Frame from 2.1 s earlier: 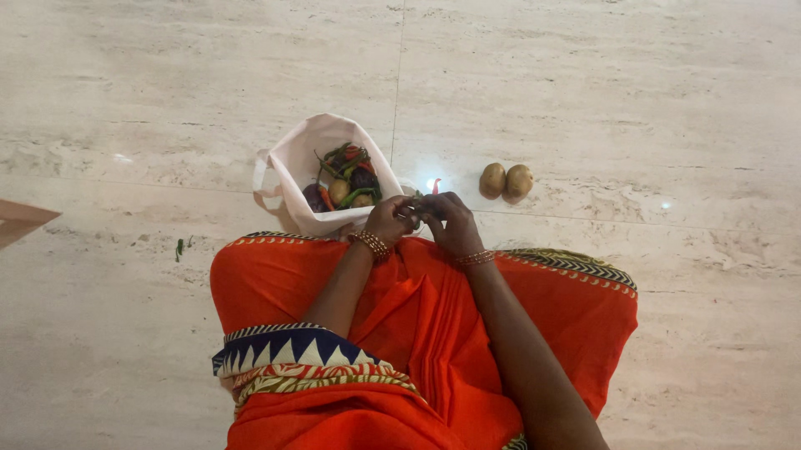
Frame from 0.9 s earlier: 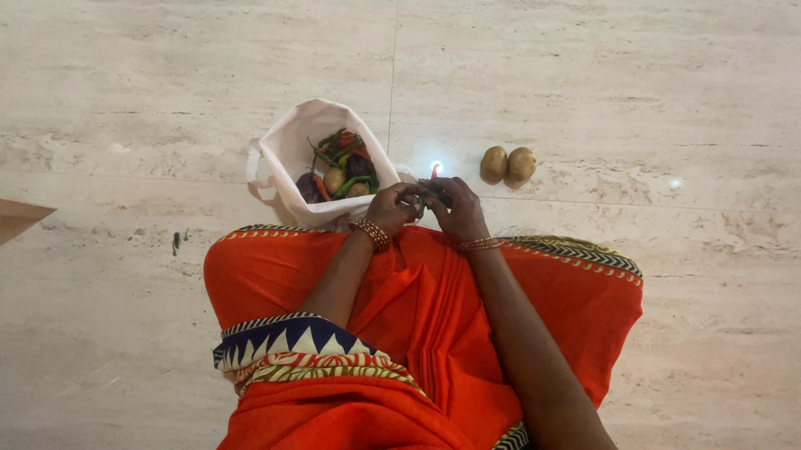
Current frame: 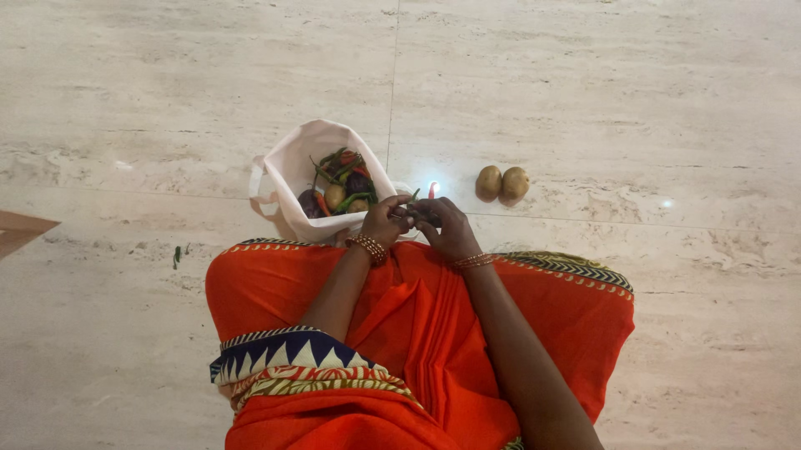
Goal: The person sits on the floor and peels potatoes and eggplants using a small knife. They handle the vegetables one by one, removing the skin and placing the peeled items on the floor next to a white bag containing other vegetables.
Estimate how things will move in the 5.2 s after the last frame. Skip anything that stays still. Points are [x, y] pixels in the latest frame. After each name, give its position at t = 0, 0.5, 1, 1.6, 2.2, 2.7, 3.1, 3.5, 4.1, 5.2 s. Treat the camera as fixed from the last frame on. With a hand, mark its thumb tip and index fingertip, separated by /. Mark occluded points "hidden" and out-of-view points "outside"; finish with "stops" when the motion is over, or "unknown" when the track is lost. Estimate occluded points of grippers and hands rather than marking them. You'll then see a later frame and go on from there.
green chili pepper: [412, 205] [416, 208] [409, 204] [410, 203] [410, 208] [409, 209] [406, 205] [412, 201] [435, 187] [426, 192]
small dark peeling tool: [422, 214] [428, 209] [420, 215] [419, 214] [421, 211] [419, 212] [415, 214] [483, 188] [489, 185] [480, 188]
left hand: [412, 219]/[413, 201] [415, 222]/[413, 208] [411, 222]/[407, 204] [410, 219]/[409, 205] [411, 220]/[414, 205] [410, 221]/[411, 207] [410, 217]/[408, 205] [410, 214]/[410, 201] [435, 197]/[431, 190] [437, 220]/[424, 200]
right hand: [418, 224]/[418, 204] [423, 219]/[423, 200] [418, 227]/[414, 203] [417, 227]/[418, 201] [418, 222]/[420, 197] [418, 224]/[418, 201] [417, 226]/[416, 202] [476, 197]/[483, 177] [481, 193]/[492, 174] [473, 198]/[482, 177]

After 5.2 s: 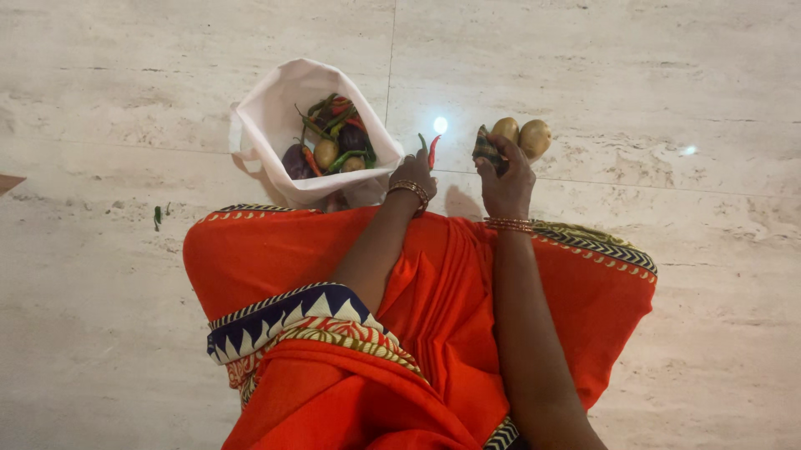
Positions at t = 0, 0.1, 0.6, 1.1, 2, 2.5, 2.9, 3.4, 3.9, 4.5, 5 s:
small dark peeling tool: [487, 150] [487, 152] [483, 163] [486, 165] [480, 172] [479, 171] [475, 170] [476, 170] [474, 169] [436, 171] [439, 173]
purple eggplant with long stem: [295, 161] [295, 161] [295, 161] [295, 161] [295, 161] [300, 161] [303, 160] [306, 160] [315, 127] [394, 160] [415, 174]
left hand: [436, 180]/[422, 156] [436, 181]/[423, 161] [438, 200]/[430, 187] [420, 283]/[430, 262] [359, 195]/[357, 190] [326, 164]/[312, 151] [311, 155]/[289, 150] [326, 178]/[288, 155] [332, 139]/[303, 120] [407, 170]/[388, 138] [422, 199]/[411, 151]
right hand: [478, 161]/[491, 137] [478, 163]/[490, 139] [474, 171]/[484, 148] [478, 176]/[486, 152] [474, 183]/[480, 161] [473, 184]/[479, 161] [470, 181]/[475, 158] [470, 181]/[476, 158] [470, 179]/[475, 156] [447, 182]/[438, 164] [440, 183]/[433, 166]

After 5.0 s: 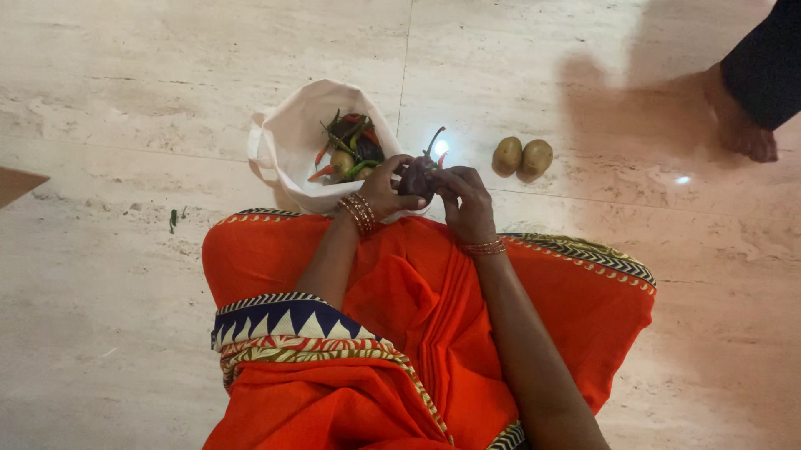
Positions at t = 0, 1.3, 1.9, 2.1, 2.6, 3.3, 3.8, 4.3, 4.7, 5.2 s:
small dark peeling tool: [441, 179] [437, 177] [430, 179] [423, 182] [444, 174] [422, 184] [440, 173] [421, 183] [430, 176] [420, 183]
purple eggplant with long stem: [418, 180] [418, 184] [411, 168] [406, 166] [416, 179] [401, 165] [412, 178] [401, 166] stops
left hand: [425, 205]/[416, 161] [418, 207]/[416, 166] [406, 182]/[404, 147] [402, 177]/[401, 144] [406, 192]/[416, 155] [405, 166]/[399, 146] [409, 177]/[419, 157] [394, 158]/[402, 145] [400, 169]/[407, 152] [399, 163]/[400, 151]
right hand: [441, 188]/[434, 172] [442, 183]/[434, 167] [433, 188]/[427, 167] [428, 193]/[420, 171] [443, 181]/[441, 159] [429, 189]/[417, 175] [440, 180]/[437, 162] [427, 190]/[417, 173] [434, 184]/[427, 170] [430, 191]/[416, 184]

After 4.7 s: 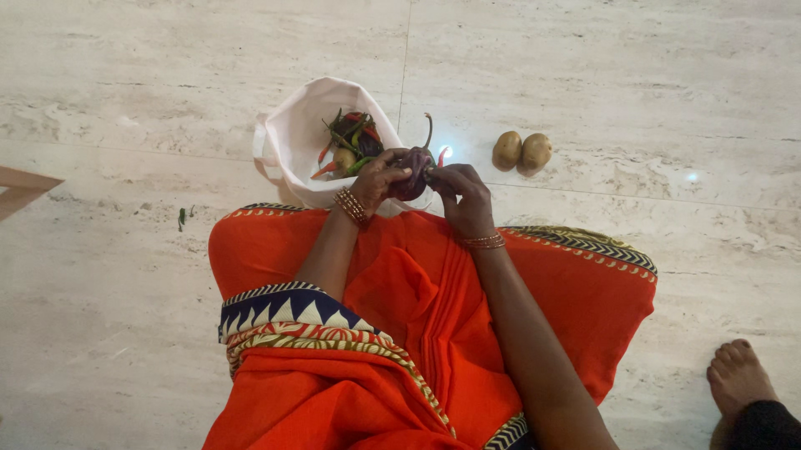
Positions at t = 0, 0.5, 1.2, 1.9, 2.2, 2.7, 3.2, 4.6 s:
small dark peeling tool: [436, 176] [426, 184] [445, 172] [449, 177] [446, 179] [448, 181] [453, 180] [435, 173]
left hand: [406, 171]/[413, 154] [405, 165]/[407, 153] [408, 166]/[420, 158] [415, 176]/[420, 157] [412, 173]/[415, 149] [416, 175]/[425, 150] [414, 176]/[424, 162] [416, 197]/[417, 150]
right hand: [440, 184]/[432, 170] [436, 191]/[422, 184] [446, 178]/[440, 162] [442, 180]/[442, 164] [438, 183]/[439, 165] [442, 181]/[442, 165] [444, 182]/[442, 167] [441, 183]/[434, 167]

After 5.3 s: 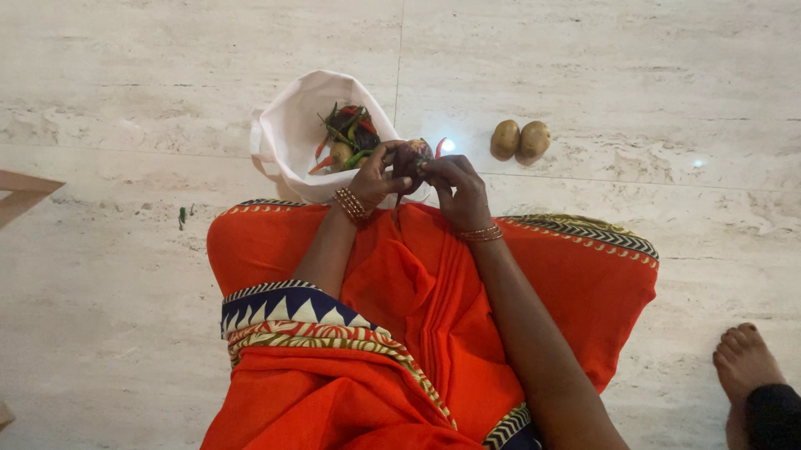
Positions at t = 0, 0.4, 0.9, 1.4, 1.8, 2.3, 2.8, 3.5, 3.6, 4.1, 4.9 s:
small dark peeling tool: [428, 169] [440, 164] [447, 162] [430, 167] [435, 167] [450, 163] [441, 167] [426, 165] [425, 166] [439, 161] [442, 163]
left hand: [410, 182]/[405, 144] [411, 187]/[417, 149] [409, 173]/[414, 142] [411, 167]/[417, 142] [394, 152]/[424, 152] [398, 159]/[430, 162] [395, 149]/[424, 147] [416, 172]/[424, 159] [411, 162]/[426, 161] [394, 153]/[425, 152] [393, 146]/[395, 147]
right hand: [438, 177]/[427, 165] [446, 170]/[441, 157] [442, 169]/[445, 152] [431, 176]/[430, 158] [434, 173]/[431, 157] [444, 170]/[443, 151] [432, 179]/[437, 156] [443, 176]/[429, 160] [438, 176]/[425, 162] [439, 168]/[437, 154] [432, 174]/[438, 150]

